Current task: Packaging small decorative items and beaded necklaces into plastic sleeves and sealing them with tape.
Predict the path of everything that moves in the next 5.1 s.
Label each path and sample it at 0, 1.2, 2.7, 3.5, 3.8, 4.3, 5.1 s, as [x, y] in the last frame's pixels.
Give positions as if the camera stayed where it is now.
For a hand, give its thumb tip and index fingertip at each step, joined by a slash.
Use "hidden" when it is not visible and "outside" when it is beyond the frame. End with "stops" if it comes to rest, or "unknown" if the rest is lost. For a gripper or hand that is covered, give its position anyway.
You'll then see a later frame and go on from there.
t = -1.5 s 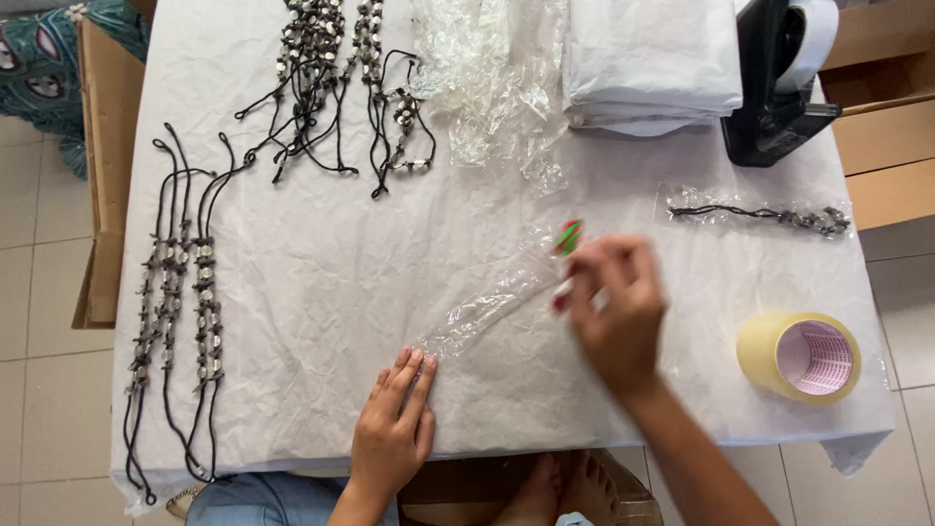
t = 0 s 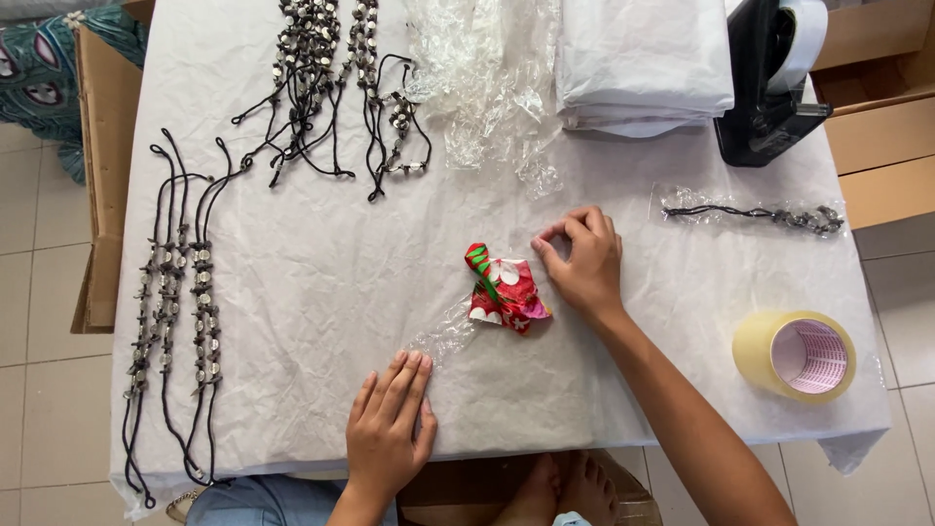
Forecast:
red floral cloth: [505, 291] [501, 289] [563, 234] [466, 331] [515, 289] [596, 255] [451, 340]
clear plastic sleeve: [465, 316] [463, 314] [488, 299] [482, 297] [469, 308] [500, 294] [510, 278]
left hand: [423, 401]/[429, 361] [445, 351]/[427, 361] [425, 372]/[441, 345] [427, 373]/[426, 368] [426, 369]/[405, 330] [441, 348]/[449, 344] [441, 392]/[456, 355]
right hand: [536, 242]/[546, 239] [495, 276]/[565, 226] [574, 217]/[570, 217] [481, 319]/[470, 310] [536, 272]/[525, 262] [611, 271]/[611, 260] [457, 331]/[453, 319]

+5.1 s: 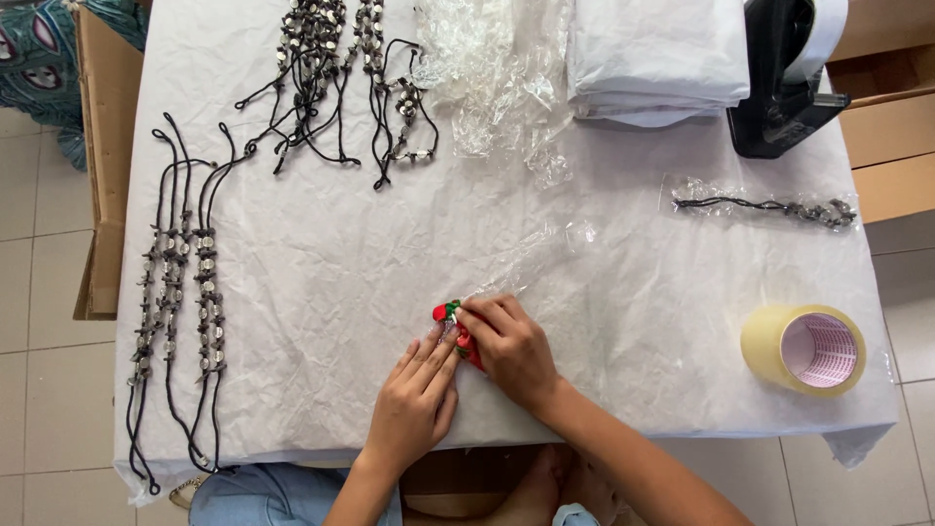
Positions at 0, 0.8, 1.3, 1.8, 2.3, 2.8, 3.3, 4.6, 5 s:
red floral cloth: [459, 330] [558, 239] [588, 214] [569, 183] stops
clear plastic sleeve: [519, 267] [508, 280] [509, 281] [480, 311] [469, 308] stops
beaded black cord necklace: [206, 300] [206, 300] [206, 300] [206, 300] [206, 300] [198, 315] [162, 369] [478, 252] [484, 257]
left hand: [448, 382]/[463, 345] [445, 381]/[466, 342] [447, 371]/[455, 350] [389, 362]/[404, 347] [224, 332]/[194, 330] [198, 336]/[192, 340] [111, 316]/[100, 306] [375, 282]/[380, 268] [328, 285]/[332, 280]
right hand: [465, 321]/[461, 309] [569, 215]/[575, 217] [607, 188]/[609, 195] [636, 172]/[636, 147] [612, 269]/[598, 249] [613, 273]/[602, 253] [522, 276]/[508, 253] [604, 240]/[588, 217] [635, 243]/[623, 238]

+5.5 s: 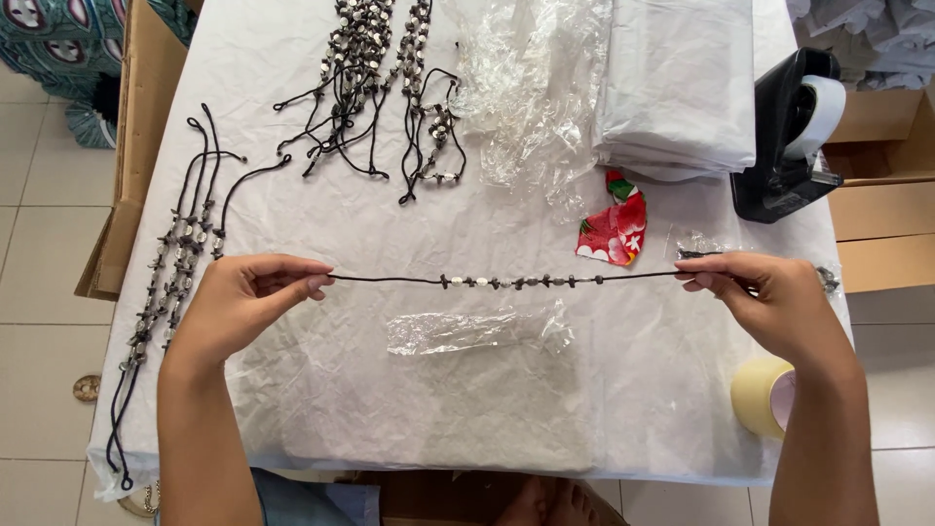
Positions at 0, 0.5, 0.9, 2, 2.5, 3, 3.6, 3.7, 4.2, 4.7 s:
left hand: [320, 289]/[329, 273] [313, 272]/[308, 267] [325, 257]/[318, 235] [517, 257]/[508, 223] [530, 247]/[522, 229] [529, 246]/[524, 230] [520, 240]/[510, 225] [519, 241]/[507, 230] [525, 244]/[508, 236] [513, 238]/[519, 222]
right hand: [714, 278]/[681, 270] [709, 275]/[698, 263] [698, 253]/[710, 238] [539, 252]/[547, 223] [531, 244]/[545, 218] [526, 249]/[540, 222] [530, 241]/[540, 224] [529, 243]/[536, 225] [541, 242]/[531, 231] [539, 242]/[525, 257]

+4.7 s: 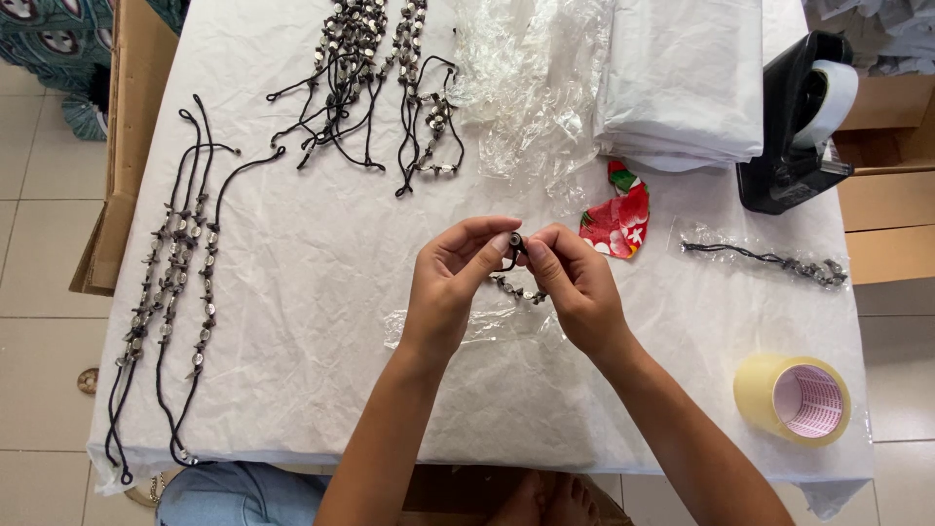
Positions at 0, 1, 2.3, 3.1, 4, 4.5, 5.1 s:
clear plastic sleeve: [486, 324] [486, 324] [486, 324] [486, 324] [486, 324] [491, 339] [454, 359]
beaded black cord necklace: [519, 291] [511, 327] [501, 311] [512, 312] [614, 267] [602, 299] [576, 303]
left hand: [507, 239]/[514, 221] [494, 134]/[492, 117] [461, 104]/[463, 83] [459, 102]/[459, 84] [518, 285]/[536, 260] [511, 319]/[529, 281] [550, 338]/[550, 296]
right hand: [535, 241]/[521, 257] [497, 326]/[469, 304] [500, 346]/[482, 324] [514, 330]/[488, 314] [609, 289]/[601, 264] [576, 311]/[587, 290] [557, 319]/[565, 299]

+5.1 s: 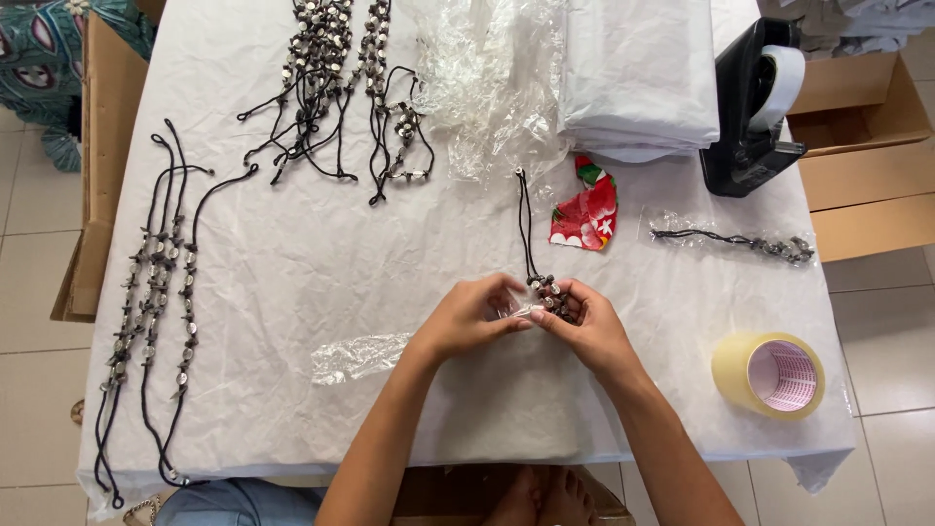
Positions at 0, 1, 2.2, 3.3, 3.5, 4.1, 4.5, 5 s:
clear plastic sleeve: [409, 348] [397, 370] stops
beaded black cord necklace: [551, 295] [547, 290] [544, 275] [528, 283] [525, 285] [519, 284] [527, 280] [531, 278]
left hand: [526, 330]/[524, 290] [519, 318]/[517, 309] [525, 320]/[513, 306] [527, 318]/[520, 308] [526, 315]/[519, 307] [520, 311]/[517, 306] stops
right hand: [533, 312]/[540, 292] [529, 309]/[538, 280] [526, 287]/[545, 266] [526, 299]/[537, 275] [526, 291]/[533, 276] [527, 298]/[531, 278] [523, 302]/[530, 271] [526, 299]/[572, 225]

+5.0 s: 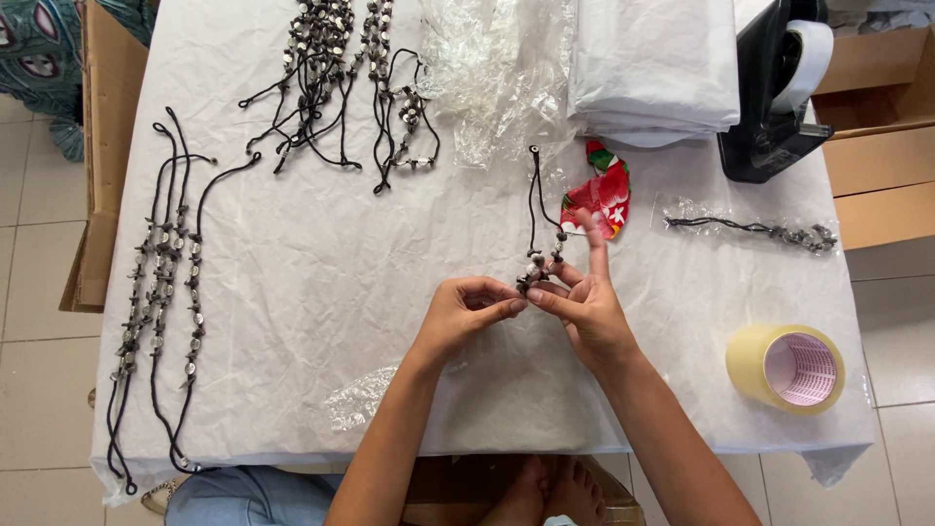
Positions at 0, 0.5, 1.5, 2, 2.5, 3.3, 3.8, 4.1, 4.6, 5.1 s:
clear plastic sleeve: [399, 373] [399, 374] [401, 373] [401, 374] [400, 374] [398, 374] [396, 371] [396, 374] [424, 366] [415, 370]
beaded black cord necklace: [538, 272] [537, 274] [542, 275] [541, 276] [539, 279] [533, 284] [529, 282] [528, 284] [529, 305] [523, 307]
left hand: [526, 306]/[519, 294] [524, 307]/[517, 296] [522, 305]/[515, 294] [526, 310]/[516, 299] [526, 309]/[516, 295] [520, 301]/[516, 291] [514, 295]/[514, 287] [519, 301]/[516, 288] [516, 320]/[519, 307] [508, 319]/[506, 298]
right hand: [533, 294]/[580, 216] [538, 290]/[555, 230] [544, 291]/[558, 237] [541, 293]/[557, 240] [537, 296]/[552, 244] [548, 284]/[542, 262] [532, 290]/[531, 272] [533, 291]/[534, 268] [523, 302]/[525, 304] [517, 310]/[517, 309]

